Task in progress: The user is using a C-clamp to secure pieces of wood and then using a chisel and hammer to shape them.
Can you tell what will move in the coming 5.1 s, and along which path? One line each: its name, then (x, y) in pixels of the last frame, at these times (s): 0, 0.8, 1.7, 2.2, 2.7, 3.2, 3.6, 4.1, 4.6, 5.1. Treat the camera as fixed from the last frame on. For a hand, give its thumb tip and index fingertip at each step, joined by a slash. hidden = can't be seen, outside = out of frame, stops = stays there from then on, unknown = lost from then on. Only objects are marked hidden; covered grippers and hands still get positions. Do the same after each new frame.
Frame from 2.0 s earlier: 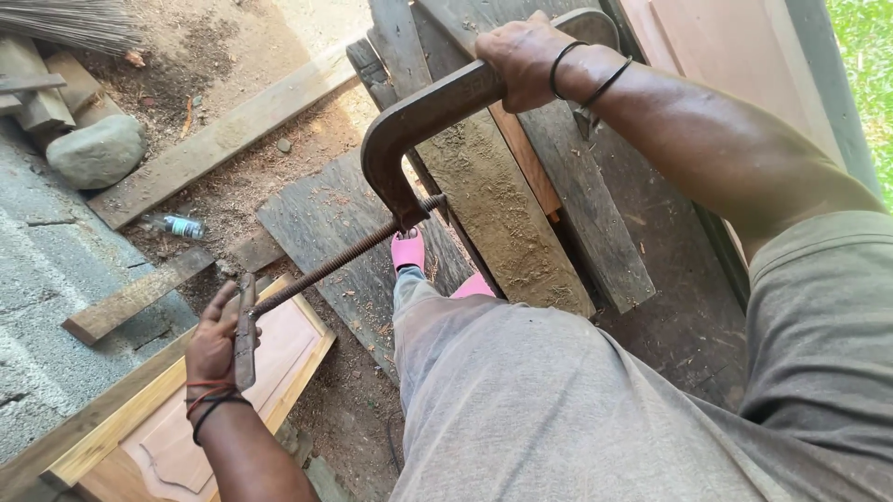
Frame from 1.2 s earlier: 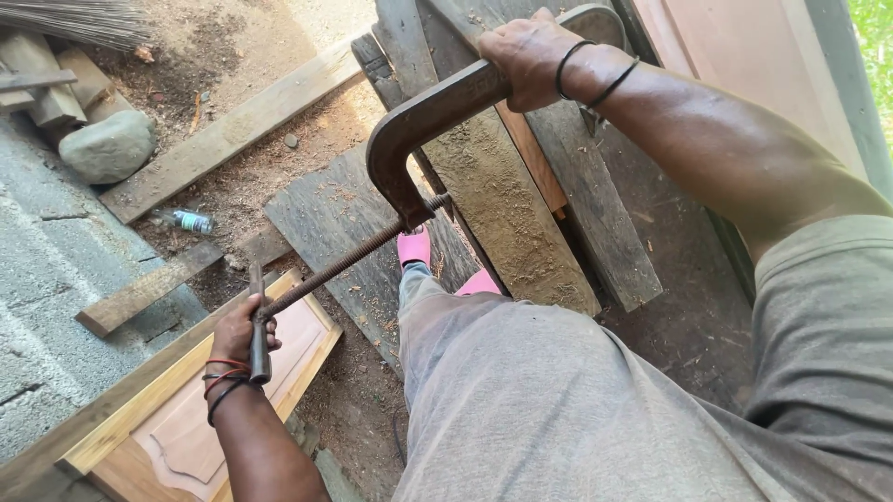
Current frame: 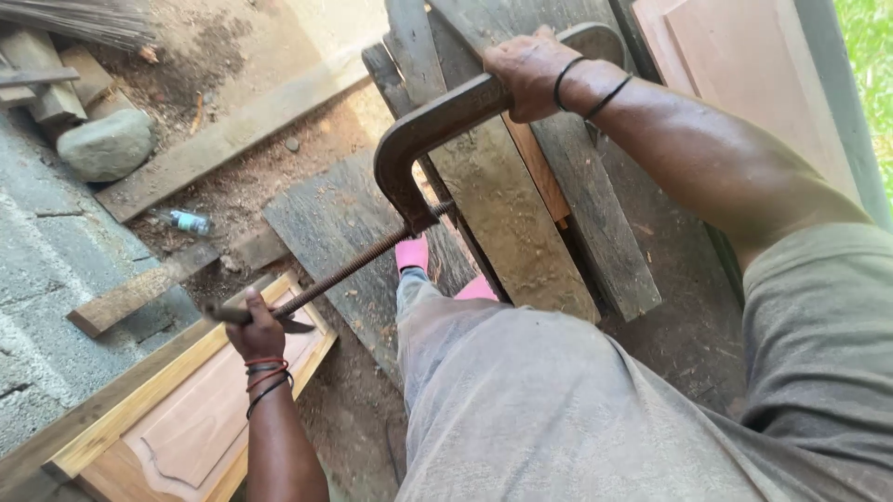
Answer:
large rusty metal C-clamp: (423, 127) (426, 131) (429, 131) (432, 134) (433, 135) (432, 135) (437, 140) (458, 187) (451, 174) (414, 99)
left hand: (251, 286)/(271, 303) (255, 289)/(272, 307) (252, 316)/(248, 292) (263, 319)/(267, 288) (252, 284)/(254, 287) (254, 286)/(261, 295) (255, 288)/(263, 296) (218, 304)/(257, 297) (244, 292)/(267, 293) (253, 278)/(264, 290)
right hand: (521, 102)/(501, 76) (525, 106)/(508, 84) (524, 109)/(510, 89) (525, 113)/(510, 91) (527, 119)/(510, 95) (526, 118)/(509, 93) (527, 120)/(515, 93) (546, 130)/(554, 124) (537, 119)/(544, 111) (503, 78)/(480, 50)

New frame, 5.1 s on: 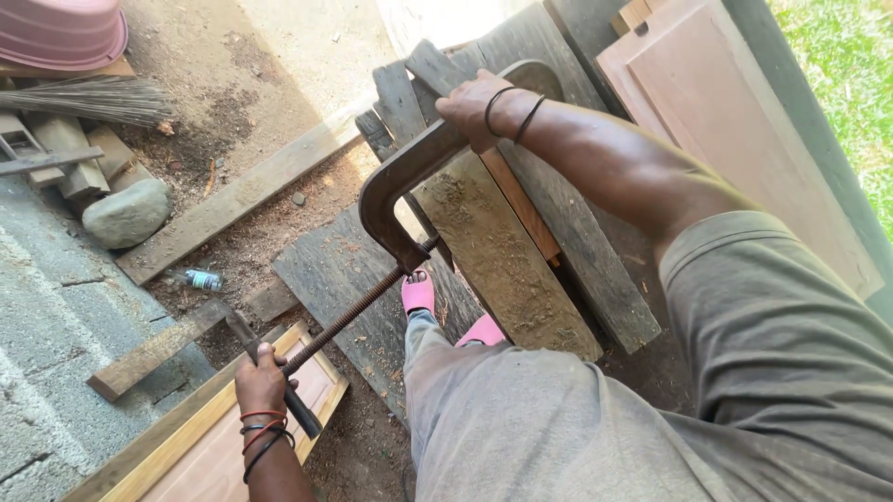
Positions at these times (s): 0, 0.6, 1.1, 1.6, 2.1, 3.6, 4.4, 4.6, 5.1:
large rusty metal C-clamp: (405, 167) (410, 167) (412, 169) (417, 171) (411, 168) (424, 157) stops
left hand: (265, 343)/(276, 354) (269, 343)/(289, 359) (286, 344)/(289, 362) (283, 342)/(283, 357) (282, 345)/(280, 358) (290, 333)/(287, 343) (291, 330)/(289, 339) (288, 330)/(287, 339) (282, 330)/(280, 345)
right hand: (482, 143)/(459, 122) (477, 152)/(457, 131) (473, 160)/(457, 127) (469, 140)/(462, 132) (492, 112)/(473, 112) (547, 108)/(561, 71) (540, 122)/(569, 73) (536, 133)/(573, 74) (536, 140)/(572, 77)

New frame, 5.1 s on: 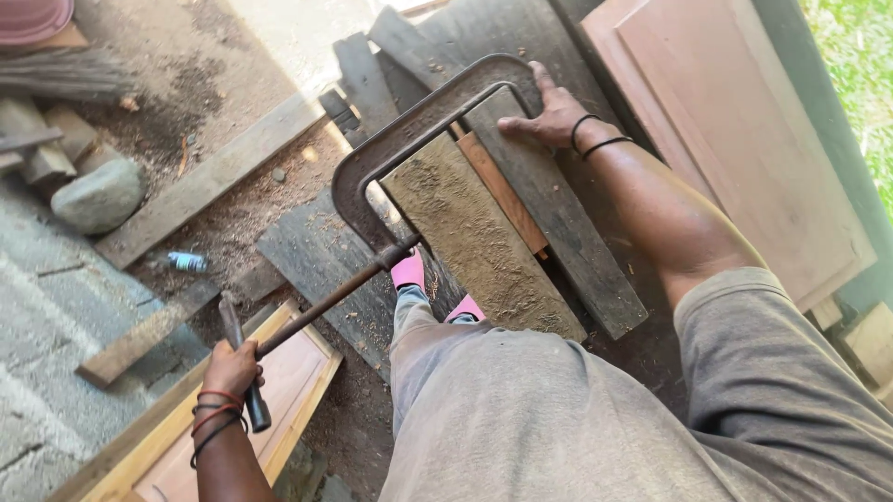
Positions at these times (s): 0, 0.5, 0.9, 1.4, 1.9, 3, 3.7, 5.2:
large rusty metal C-clamp: (380, 152) (364, 155) (364, 150) (354, 152) (364, 156) (379, 170) stops
left hand: (253, 339)/(252, 354) (251, 344)/(259, 362) (258, 348)/(266, 361) (244, 343)/(254, 365) (240, 366)/(226, 334) (274, 375)/(270, 365) (242, 343)/(277, 363) (295, 368)/(274, 367)
right hand: (500, 130)/(537, 57) (485, 119)/(532, 46) (483, 133)/(539, 39) (472, 141)/(528, 45) (480, 148)/(536, 52) (492, 159)/(545, 63) stops

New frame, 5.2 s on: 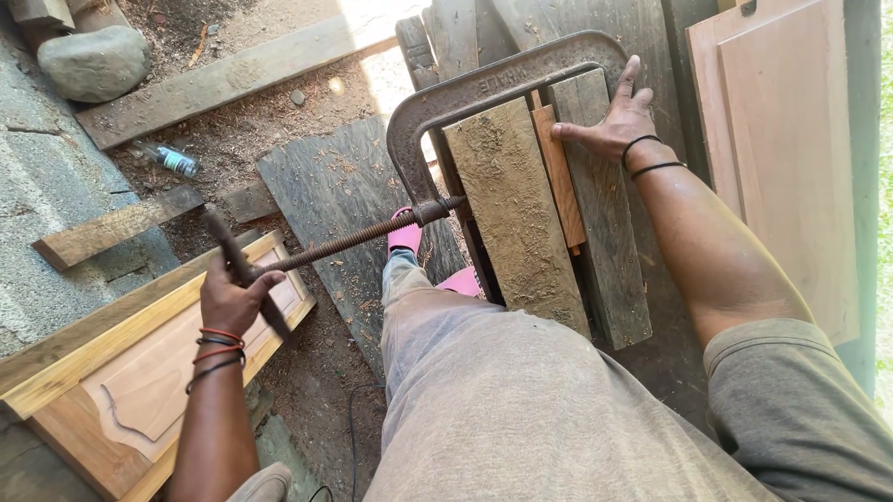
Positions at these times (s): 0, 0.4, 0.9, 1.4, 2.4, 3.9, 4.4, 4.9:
large rusty metal C-clamp: (444, 100) (449, 101) (446, 101) (446, 102) (425, 101) (433, 79) (428, 83) (421, 84)
left hand: (280, 274)/(256, 266) (156, 275)/(232, 251) (262, 217)/(276, 290) (280, 251)/(262, 276) (182, 208)/(246, 253) (399, 223)/(356, 184) (197, 219)/(188, 220) (215, 242)/(250, 266)
right hand: (554, 135)/(643, 55) (558, 137)/(649, 56) (557, 139)/(650, 58) (557, 137)/(651, 58) (540, 131)/(627, 47) (561, 119)/(654, 44) (561, 124)/(653, 44) (554, 117)/(637, 27)

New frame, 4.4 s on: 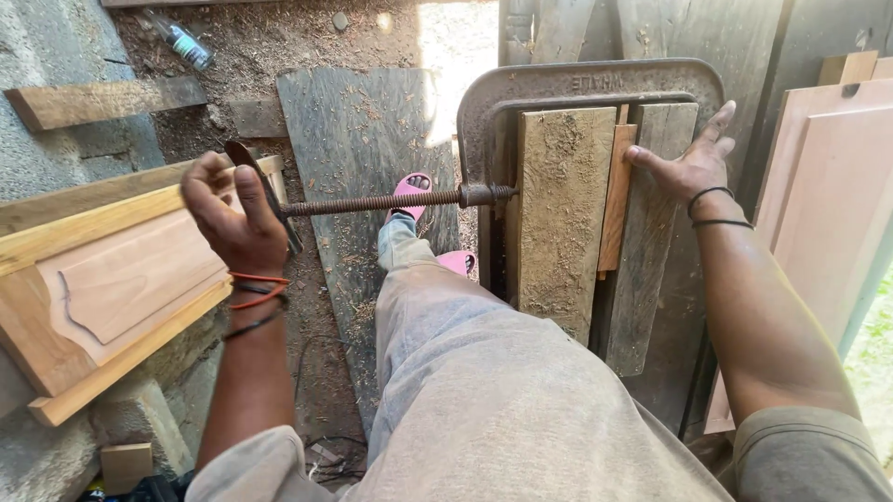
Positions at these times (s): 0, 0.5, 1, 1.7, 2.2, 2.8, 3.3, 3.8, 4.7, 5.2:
large rusty metal C-clamp: (522, 85) (506, 81) (511, 84) stops
left hand: (258, 171)/(241, 166) (253, 191)/(279, 222) (268, 182)/(278, 217) (276, 192)/(280, 217) (276, 184)/(279, 215) (287, 165)/(286, 206) (260, 169)/(281, 203) (249, 210)/(274, 210) (282, 217)/(292, 262) (295, 243)/(281, 217)
right hand: (628, 157)/(741, 102) (622, 147)/(731, 81) (621, 146)/(731, 82) (622, 148)/(728, 86) (623, 151)/(730, 88) (620, 152)/(727, 91) (623, 154)/(730, 94) (624, 154)/(726, 96) (614, 151)/(713, 83) (619, 150)/(719, 84)

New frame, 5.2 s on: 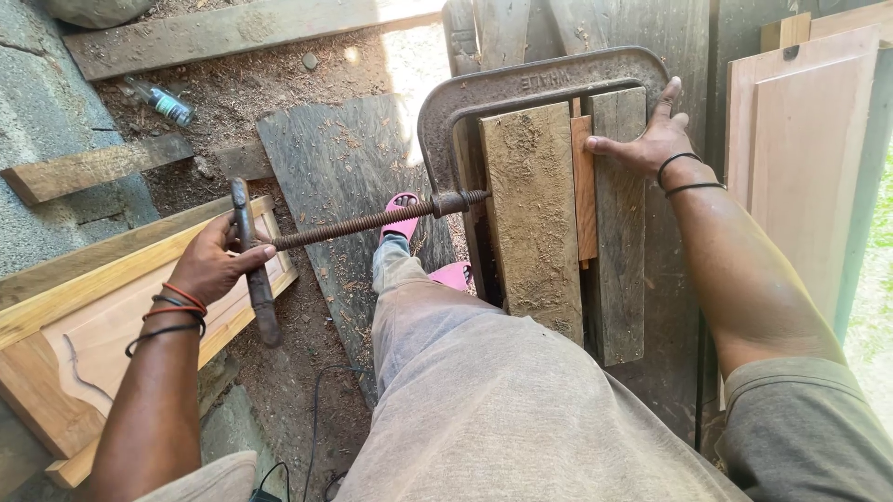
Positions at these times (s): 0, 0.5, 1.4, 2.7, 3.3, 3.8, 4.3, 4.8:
large rusty metal C-clamp: (476, 92) (478, 93) (474, 93) (477, 97) (480, 97) (513, 95) (537, 104) (536, 111)
left hand: (272, 250)/(259, 225) (246, 194)/(253, 205) (203, 213)/(234, 210) (263, 220)/(192, 197) (190, 205)/(223, 216) (165, 186)/(238, 201) (315, 180)/(289, 260) (317, 219)/(309, 259)
right hand: (590, 145)/(687, 74) (588, 151)/(684, 83) (583, 154)/(678, 85) (581, 161)/(679, 97) (581, 163)/(682, 97) (612, 154)/(710, 111) (669, 132)/(732, 130) (673, 138)/(739, 135)

